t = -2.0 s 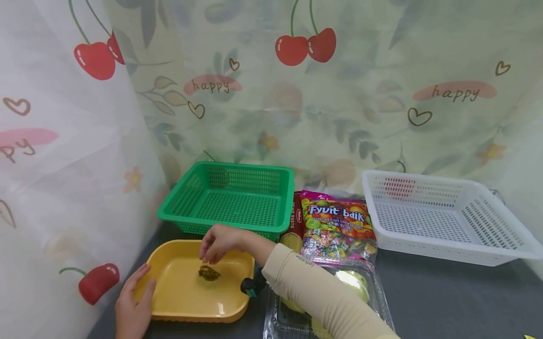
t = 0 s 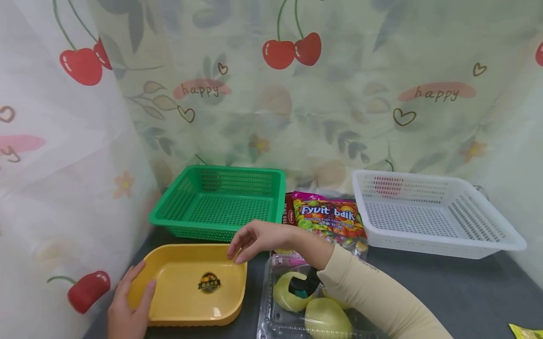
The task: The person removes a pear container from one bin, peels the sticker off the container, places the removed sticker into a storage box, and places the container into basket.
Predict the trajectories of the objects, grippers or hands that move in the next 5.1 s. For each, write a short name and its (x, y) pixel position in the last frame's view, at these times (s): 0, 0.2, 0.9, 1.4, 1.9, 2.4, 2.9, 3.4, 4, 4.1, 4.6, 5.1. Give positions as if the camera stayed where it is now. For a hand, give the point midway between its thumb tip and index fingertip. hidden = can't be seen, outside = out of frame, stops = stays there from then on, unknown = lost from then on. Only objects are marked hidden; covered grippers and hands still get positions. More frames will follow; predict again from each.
left hand: (153, 264) (166, 265) (203, 268) (226, 276) (245, 285) (259, 293) (267, 299) (275, 305) (282, 313) (283, 314) (277, 313) (270, 309)
right hand: (236, 254) (245, 254) (286, 252) (329, 257) (361, 280) (378, 301) (381, 304) (379, 309) (363, 317) (361, 318) stops

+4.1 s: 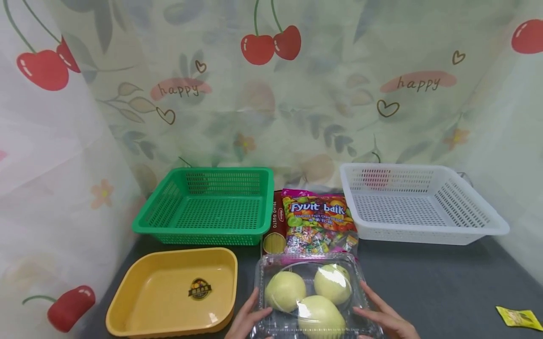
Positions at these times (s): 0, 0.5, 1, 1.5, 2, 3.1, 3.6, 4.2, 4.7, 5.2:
clear plastic container of pears: (311, 297) (308, 299) (302, 300) (299, 293) (287, 277) (265, 236) (251, 220) (241, 208) (229, 202) (223, 200)
left hand: (276, 316) (269, 316) (261, 313) (256, 305) (243, 285) (219, 247) (208, 223) (199, 206) (191, 192) (189, 185)
right hand: (354, 314) (357, 319) (354, 318) (349, 303) (341, 290) (317, 244) (298, 225) (282, 208) (267, 194) (258, 189)

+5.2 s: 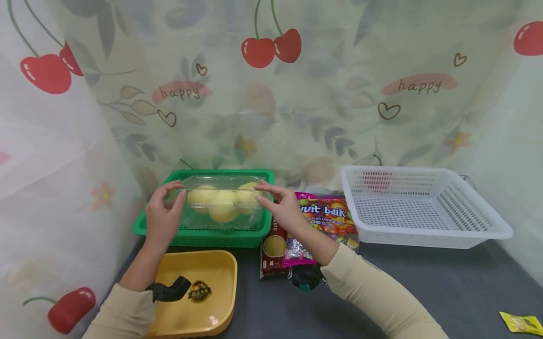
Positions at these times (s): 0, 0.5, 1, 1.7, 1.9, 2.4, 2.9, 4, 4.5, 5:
left hand: (188, 188) (188, 186) (192, 190) (195, 196) (194, 198) (194, 201) (195, 199) (195, 213) (198, 211) unknown
right hand: (258, 191) (251, 191) (249, 191) (248, 195) (246, 196) (244, 201) (243, 200) (242, 212) (244, 211) unknown

